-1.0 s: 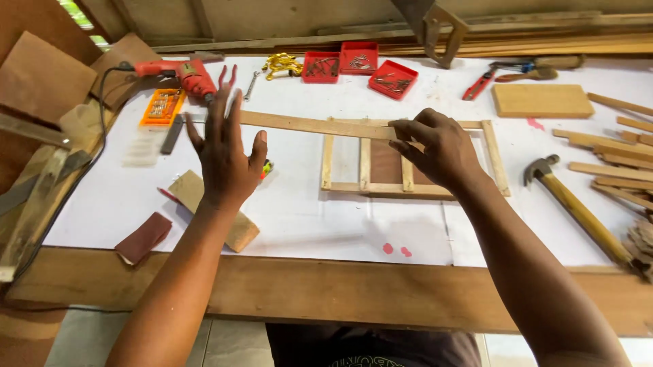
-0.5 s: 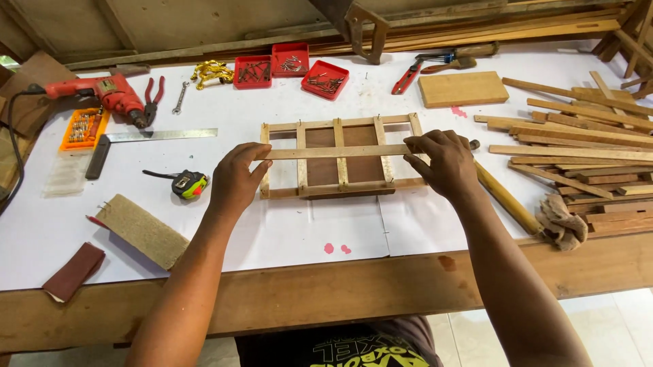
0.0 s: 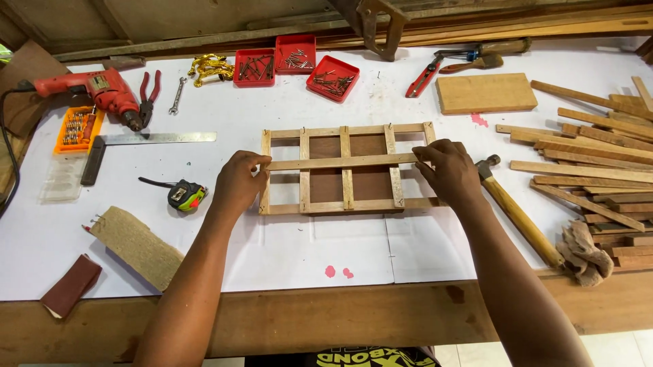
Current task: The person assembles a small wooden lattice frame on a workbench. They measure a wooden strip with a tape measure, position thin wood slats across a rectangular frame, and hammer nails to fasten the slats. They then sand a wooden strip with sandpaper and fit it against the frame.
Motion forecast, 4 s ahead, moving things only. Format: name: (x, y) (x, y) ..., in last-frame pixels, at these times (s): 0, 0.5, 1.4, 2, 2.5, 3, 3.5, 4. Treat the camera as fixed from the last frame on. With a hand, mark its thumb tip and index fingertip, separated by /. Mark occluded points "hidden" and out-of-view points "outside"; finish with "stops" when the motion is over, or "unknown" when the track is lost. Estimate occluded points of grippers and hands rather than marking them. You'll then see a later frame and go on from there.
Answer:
thin wooden slat: (345, 161) (350, 162) (349, 161) (325, 162) (303, 169) stops
wooden lattice frame: (347, 169) (347, 169) (346, 169) (324, 171) (302, 177) stops
left hand: (267, 173)/(268, 161) (259, 164)/(258, 156) (257, 166)/(258, 167) (230, 168)/(232, 169) (209, 174)/(211, 176) (210, 176)/(211, 179) (212, 176)/(210, 177) (220, 181)/(210, 175)
right hand: (418, 163)/(417, 152) (439, 155)/(444, 146) (443, 157)/(442, 158) (421, 156)/(420, 158) (395, 162)/(396, 163) (395, 161)/(395, 163) (395, 160)/(396, 159) (369, 172)/(370, 154)

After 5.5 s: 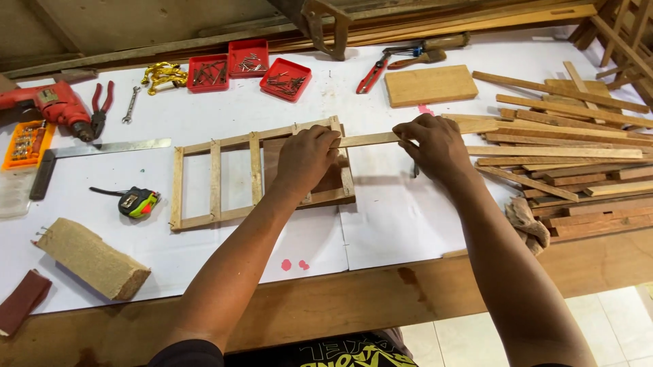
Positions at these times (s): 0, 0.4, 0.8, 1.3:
thin wooden slat: (404, 136) (443, 135) (442, 136) (396, 148)
left hand: (337, 151)/(336, 137) (364, 150)/(365, 138) (362, 152)/(364, 138) (332, 165)/(331, 150)
right hand: (401, 141)/(397, 131) (443, 137)/(440, 129) (440, 140)/(436, 132) (389, 156)/(386, 146)

